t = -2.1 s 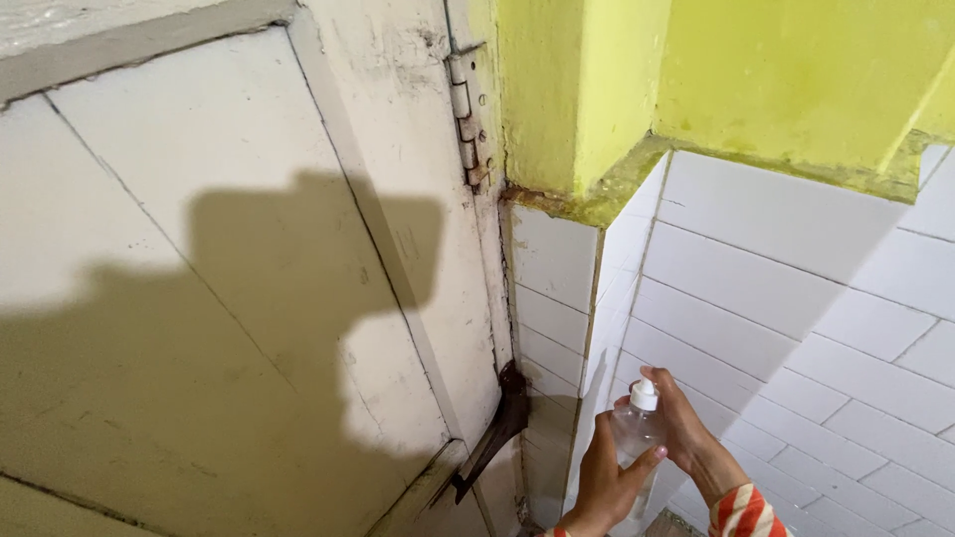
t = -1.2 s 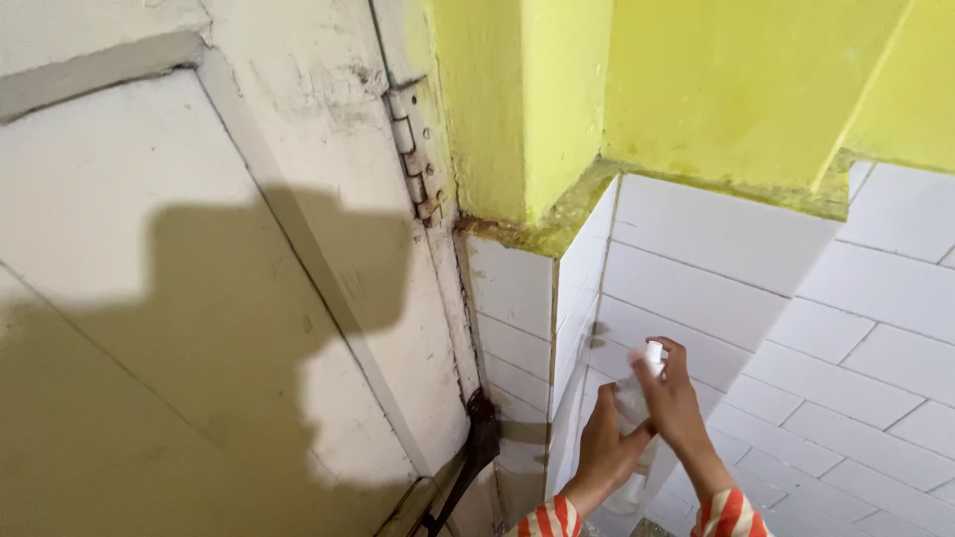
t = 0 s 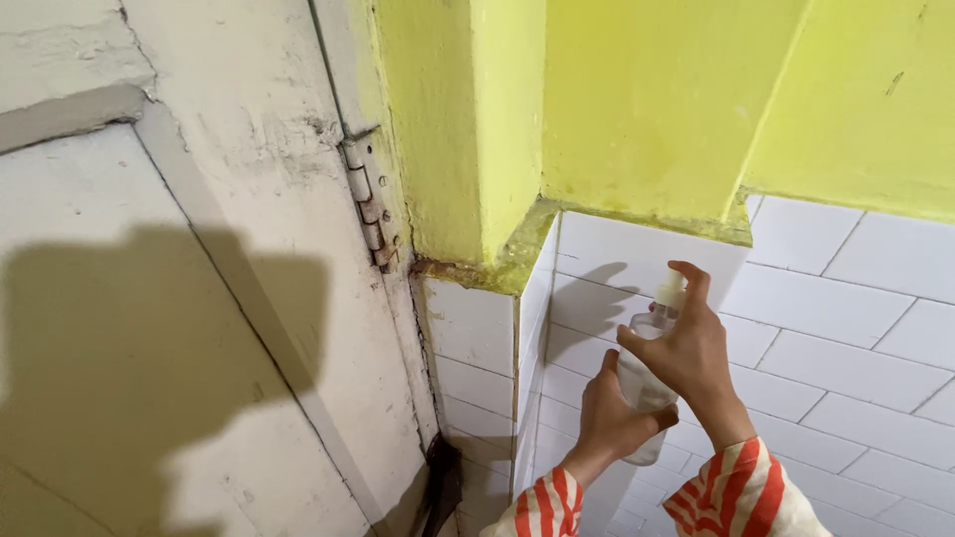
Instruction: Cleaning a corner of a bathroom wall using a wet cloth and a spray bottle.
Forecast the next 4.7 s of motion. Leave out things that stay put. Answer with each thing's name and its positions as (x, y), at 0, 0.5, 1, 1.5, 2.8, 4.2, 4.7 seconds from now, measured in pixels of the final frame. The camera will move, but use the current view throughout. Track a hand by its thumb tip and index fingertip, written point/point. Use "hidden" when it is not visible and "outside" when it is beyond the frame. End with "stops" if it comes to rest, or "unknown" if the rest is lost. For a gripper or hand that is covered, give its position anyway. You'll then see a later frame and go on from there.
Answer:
clear spray bottle with white nozzle: (649, 376) (670, 373) (698, 378) (707, 387) (637, 405) (653, 423) (665, 438)
left hand: (679, 412)/(642, 363) (700, 414)/(664, 361) (727, 426)/(686, 369) (737, 438)/(696, 376) (667, 446)/(627, 394) (686, 469)/(646, 414) (698, 484)/(656, 430)
right hand: (623, 333)/(675, 266) (648, 328)/(706, 264) (679, 328)/(740, 268) (685, 336)/(752, 277) (614, 359)/(659, 307) (632, 378)/(678, 328) (651, 388)/(699, 345)

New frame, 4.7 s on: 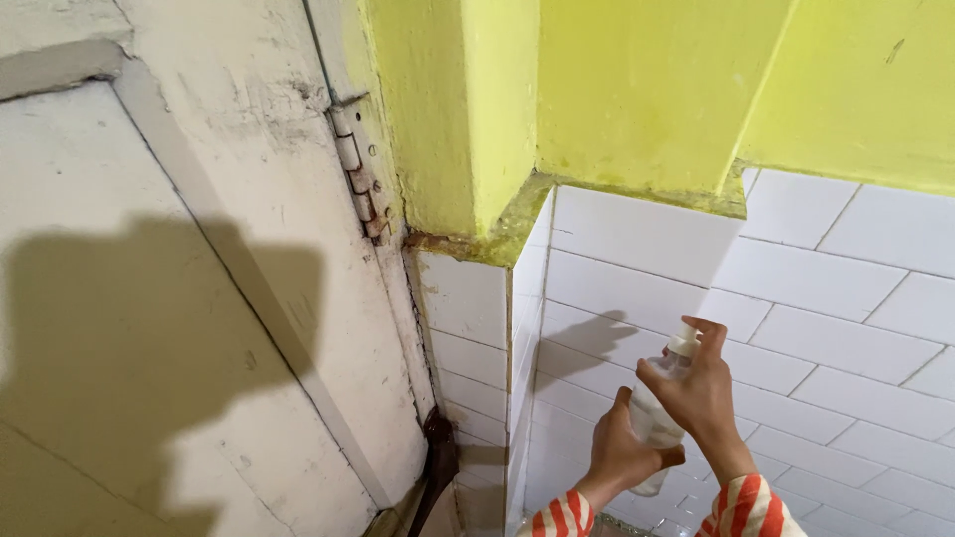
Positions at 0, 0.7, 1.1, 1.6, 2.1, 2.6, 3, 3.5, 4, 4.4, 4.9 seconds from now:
clear spray bottle with white nozzle: (657, 412) (646, 434) (645, 454) (621, 450) (597, 417) (606, 422) (643, 420) (667, 347) (696, 359) (673, 399) (621, 435)
left hand: (687, 456)/(648, 404) (670, 484)/(638, 432) (665, 502)/(633, 450) (647, 496)/(611, 446) (628, 454)/(589, 415) (636, 462)/(597, 422) (673, 458)/(632, 409) (698, 393)/(650, 337) (721, 412)/(675, 351) (711, 449)/(649, 396) (654, 488)/(597, 436)
right hand: (643, 364)/(691, 321) (632, 391)/(682, 354) (632, 407)/(681, 375) (606, 404)/(648, 370) (577, 376)/(614, 332) (585, 383)/(619, 339) (625, 368)/(670, 328) (651, 294)/(706, 247) (683, 299)/(748, 253) (652, 348)/(698, 295) (603, 417)/(640, 346)

